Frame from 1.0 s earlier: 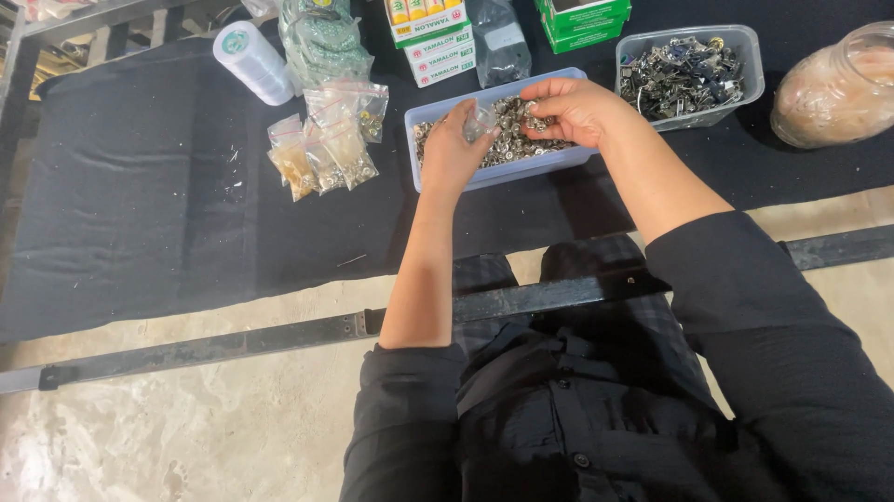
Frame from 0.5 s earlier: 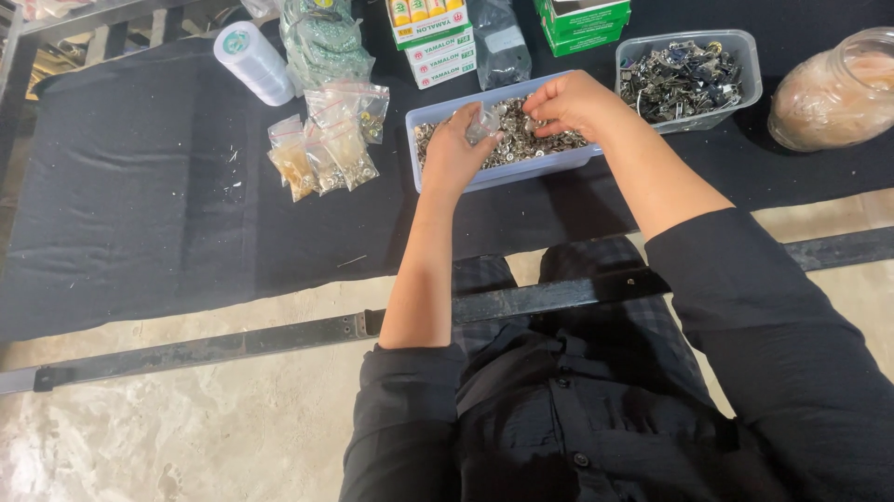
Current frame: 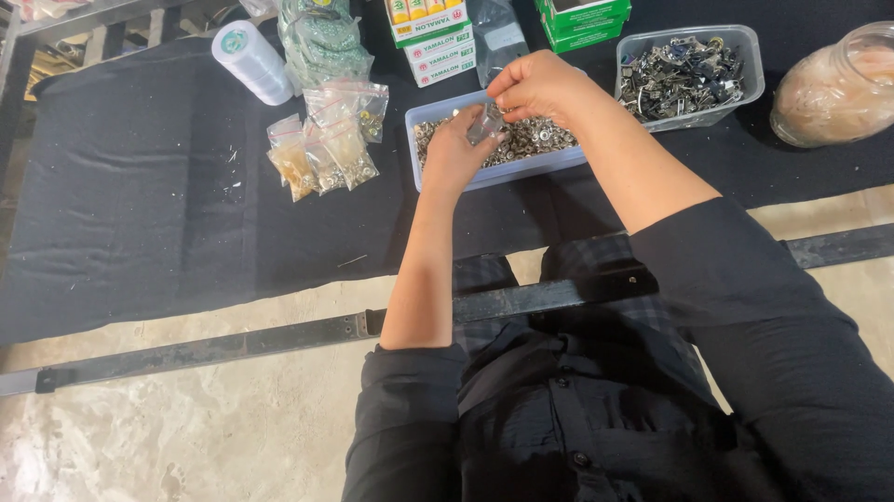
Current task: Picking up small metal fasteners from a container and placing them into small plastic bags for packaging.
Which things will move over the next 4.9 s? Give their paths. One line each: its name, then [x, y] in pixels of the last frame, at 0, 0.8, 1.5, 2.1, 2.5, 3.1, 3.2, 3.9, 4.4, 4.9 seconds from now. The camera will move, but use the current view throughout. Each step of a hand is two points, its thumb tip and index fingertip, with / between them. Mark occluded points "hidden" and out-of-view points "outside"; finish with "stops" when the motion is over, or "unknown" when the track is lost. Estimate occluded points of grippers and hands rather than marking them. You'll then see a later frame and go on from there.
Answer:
small clear zip bag: [485, 123] [485, 122] [485, 121] [438, 110] [440, 112] [511, 202] [515, 185] [511, 195] [509, 192] [512, 186]
left hand: [500, 136]/[483, 108] [502, 133]/[484, 111] [483, 138]/[478, 106] [437, 98]/[434, 84] [441, 99]/[435, 81] [492, 186]/[506, 134] [524, 208]/[530, 169] [510, 207]/[517, 188] [503, 204]/[511, 189] [494, 197]/[500, 186]
right hand: [497, 103]/[489, 96] [512, 112]/[479, 101] [485, 131]/[517, 137] [509, 158]/[497, 130] [543, 132]/[520, 132] [523, 179]/[521, 174] [526, 168]/[527, 161] [533, 174]/[526, 171] [518, 189]/[521, 189] [521, 184]/[520, 189]

